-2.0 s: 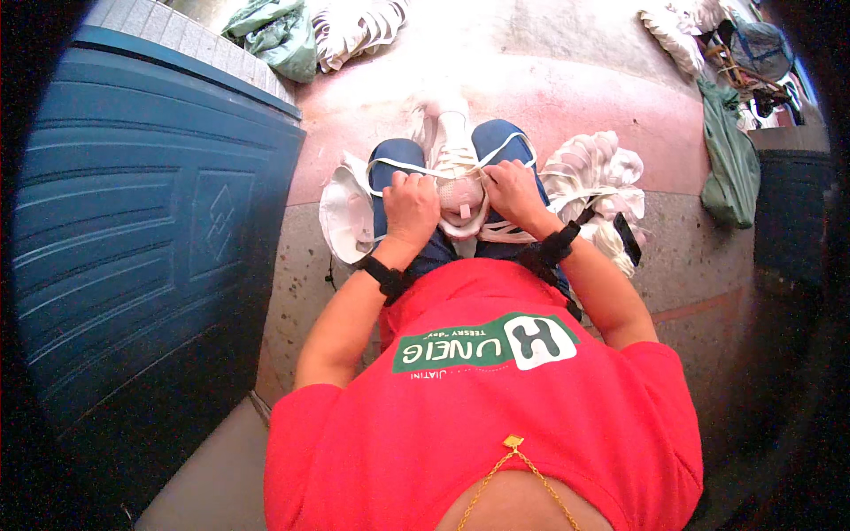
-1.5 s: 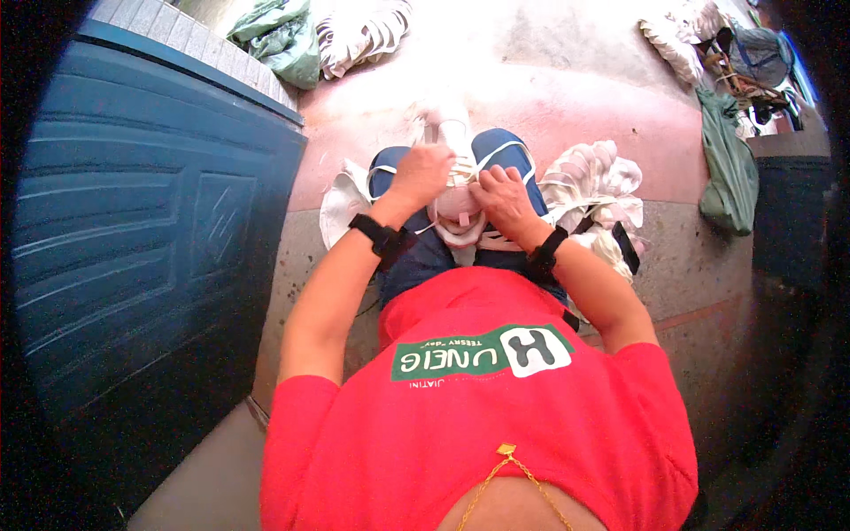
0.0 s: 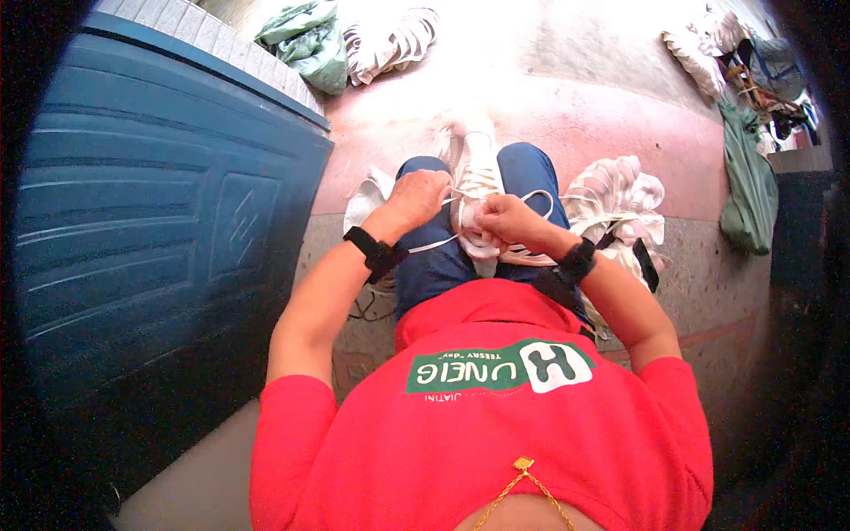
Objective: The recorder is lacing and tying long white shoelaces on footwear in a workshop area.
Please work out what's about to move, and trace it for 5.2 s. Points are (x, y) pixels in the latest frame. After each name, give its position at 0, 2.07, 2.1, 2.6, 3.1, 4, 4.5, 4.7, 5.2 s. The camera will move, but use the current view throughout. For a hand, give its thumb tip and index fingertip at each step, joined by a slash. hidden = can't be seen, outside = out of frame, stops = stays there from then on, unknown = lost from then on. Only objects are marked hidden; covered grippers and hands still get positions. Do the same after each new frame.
long white shoelace: (471, 192) (528, 173) (528, 167) (503, 182) (487, 186) (483, 196) stops
left hand: (446, 191)/(445, 185) (509, 191)/(506, 183) (511, 192)/(507, 185) (470, 196)/(473, 194) (326, 107)/(342, 108) (444, 213)/(443, 215) (449, 208)/(446, 211) (457, 215)/(455, 211) (463, 214)/(454, 212)
right hand: (478, 217)/(481, 232) (591, 143)/(569, 149) (586, 137)/(562, 143) (607, 59)/(595, 78) (648, 100)/(643, 106) (518, 210)/(520, 211) (510, 212)/(512, 212) stops

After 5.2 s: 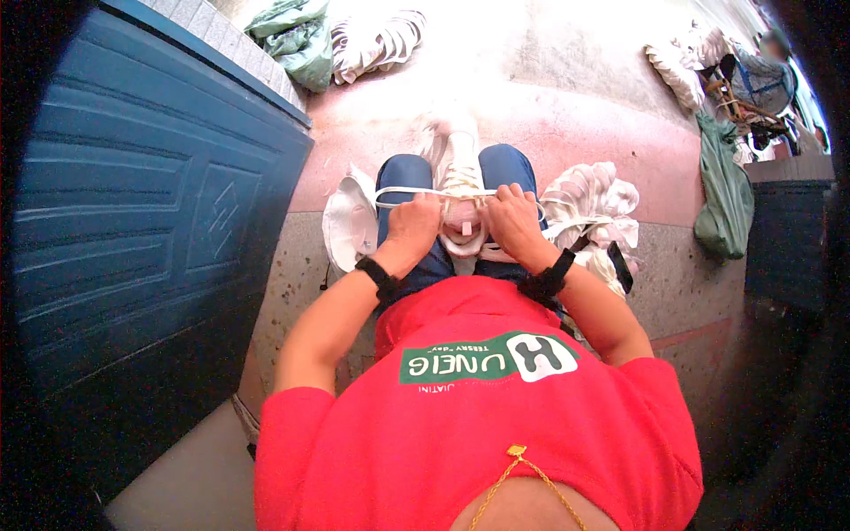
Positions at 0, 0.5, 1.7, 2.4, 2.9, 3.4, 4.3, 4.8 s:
white and pink shoe upper: (349, 220) (349, 220) (359, 219) (304, 212) (365, 159) (406, 172) (462, 185) (464, 197)
left hand: (443, 212)/(434, 210) (445, 215)/(446, 213) (348, 213)/(339, 209) (268, 216)/(270, 216) (393, 129)/(373, 137) (351, 217)/(349, 222) (431, 247)/(432, 228) (437, 231)/(450, 215)
right hand: (490, 212)/(490, 209) (484, 216)/(486, 211) (509, 250)/(513, 248) (636, 135)/(627, 110) (362, 194)/(360, 185) (408, 203)/(408, 200) (503, 178)/(493, 182) (598, 223)/(595, 213)

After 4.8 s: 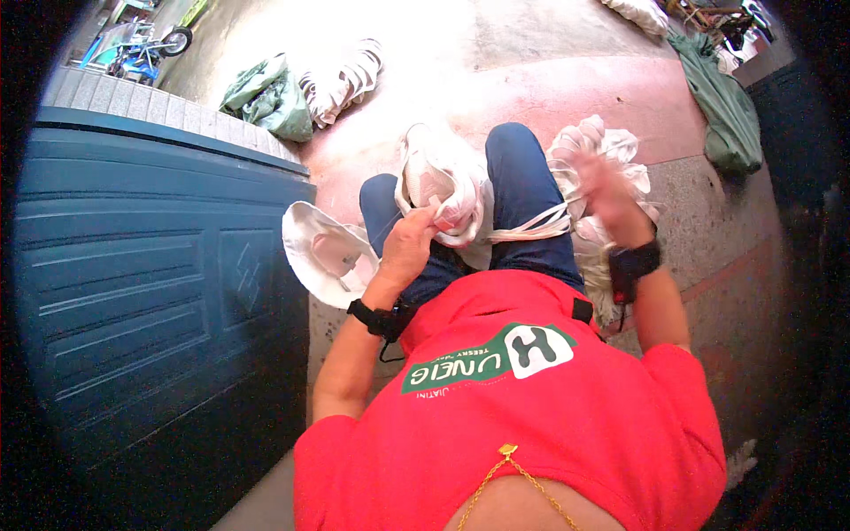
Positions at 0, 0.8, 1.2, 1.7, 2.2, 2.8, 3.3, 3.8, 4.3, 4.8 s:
long white shoelace: hidden (487, 226) (477, 216) (464, 204) (462, 151) (472, 171) (504, 201) (528, 221) (516, 166) (511, 167)
left hand: (433, 227)/(441, 208) (431, 245)/(439, 234) (452, 236)/(455, 226) (433, 211)/(421, 216) (428, 184)/(441, 200) (419, 181)/(435, 181) (495, 245)/(495, 246) (437, 176)/(431, 174) stops
right hand: (590, 170)/(584, 160) (477, 200)/(467, 208) (460, 196)/(465, 174) (473, 214)/(474, 199) (452, 81)/(437, 82) (470, 232)/(479, 249) (522, 112)/(513, 117) (511, 130)/(503, 122) (459, 172)/(461, 174) (455, 172)/(458, 174)

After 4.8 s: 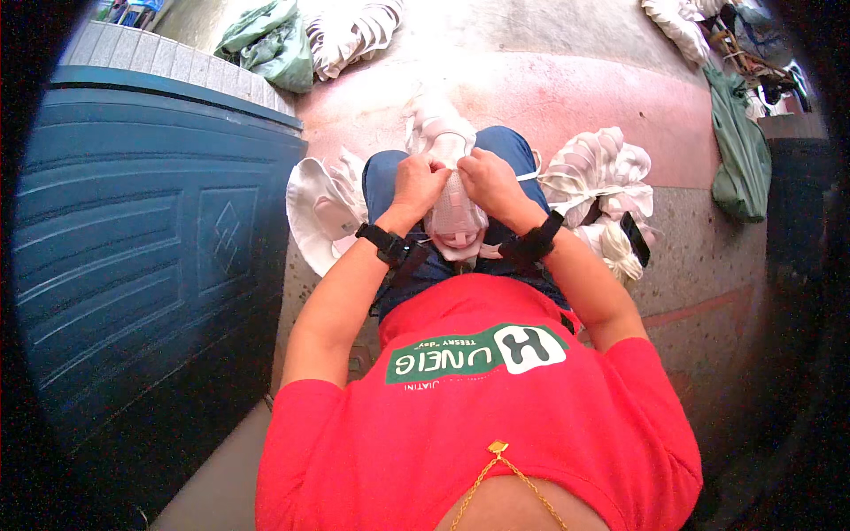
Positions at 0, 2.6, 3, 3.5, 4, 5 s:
long white shoelace: (526, 177) (491, 156) (491, 153) (492, 152) (518, 154) (491, 148)
left hand: (448, 171)/(441, 171) (456, 168)/(458, 169) (456, 167)/(457, 169) (456, 169)/(458, 172) (457, 169)/(459, 170) (459, 177)/(454, 179)
right hand: (466, 170)/(468, 172) (487, 182)/(486, 178) (482, 173)/(482, 169) (479, 175)/(485, 179) (470, 174)/(473, 172) (475, 184)/(474, 179)

